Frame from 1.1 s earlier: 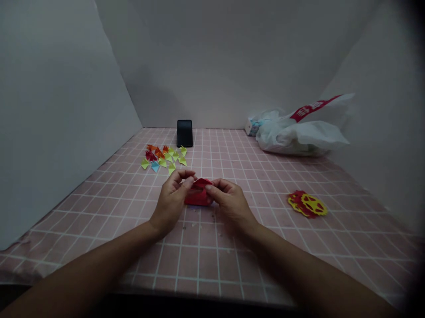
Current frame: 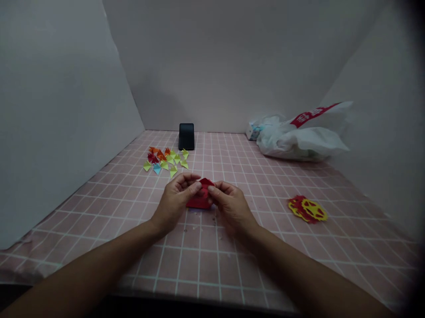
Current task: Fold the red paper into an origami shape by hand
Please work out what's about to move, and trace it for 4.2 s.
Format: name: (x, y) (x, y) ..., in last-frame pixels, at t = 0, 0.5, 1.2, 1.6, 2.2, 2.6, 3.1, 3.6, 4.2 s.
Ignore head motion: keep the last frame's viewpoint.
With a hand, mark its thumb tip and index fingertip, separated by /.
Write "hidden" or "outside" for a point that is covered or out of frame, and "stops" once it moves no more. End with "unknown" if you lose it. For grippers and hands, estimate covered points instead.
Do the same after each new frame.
left hand: (202, 184)/(199, 179) (205, 190)/(199, 182) (205, 190)/(205, 187) (203, 190)/(205, 188) (205, 188)/(204, 189) (206, 189)/(205, 190) (208, 191)/(206, 193) (209, 191)/(206, 194) (207, 190)/(204, 192)

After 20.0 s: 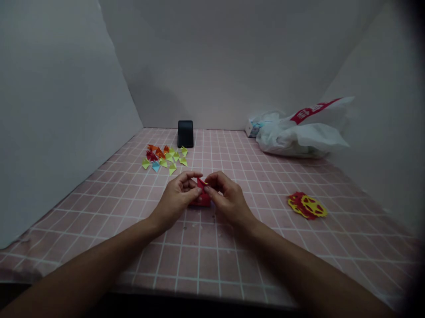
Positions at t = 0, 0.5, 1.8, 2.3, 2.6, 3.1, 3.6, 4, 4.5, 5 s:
left hand: (205, 189)/(202, 176) (202, 186)/(199, 183) (204, 184)/(200, 187) (205, 184)/(201, 189) (205, 184)/(201, 190) (205, 185)/(201, 191) (206, 188)/(206, 189) (205, 188)/(204, 191) (203, 187)/(204, 189) (206, 193)/(201, 179)

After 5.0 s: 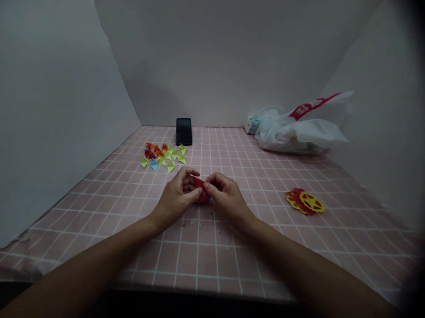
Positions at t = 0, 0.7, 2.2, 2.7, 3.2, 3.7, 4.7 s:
left hand: (204, 190)/(199, 177) (202, 186)/(196, 177) (201, 182)/(198, 189) (202, 182)/(197, 188) (199, 182)/(198, 183) (197, 180)/(195, 187) (203, 184)/(199, 189)
right hand: (204, 184)/(207, 189) (202, 184)/(206, 189) (201, 189)/(204, 192) (198, 192)/(202, 196) (198, 194)/(203, 198) (198, 195)/(203, 198) (204, 180)/(206, 188)

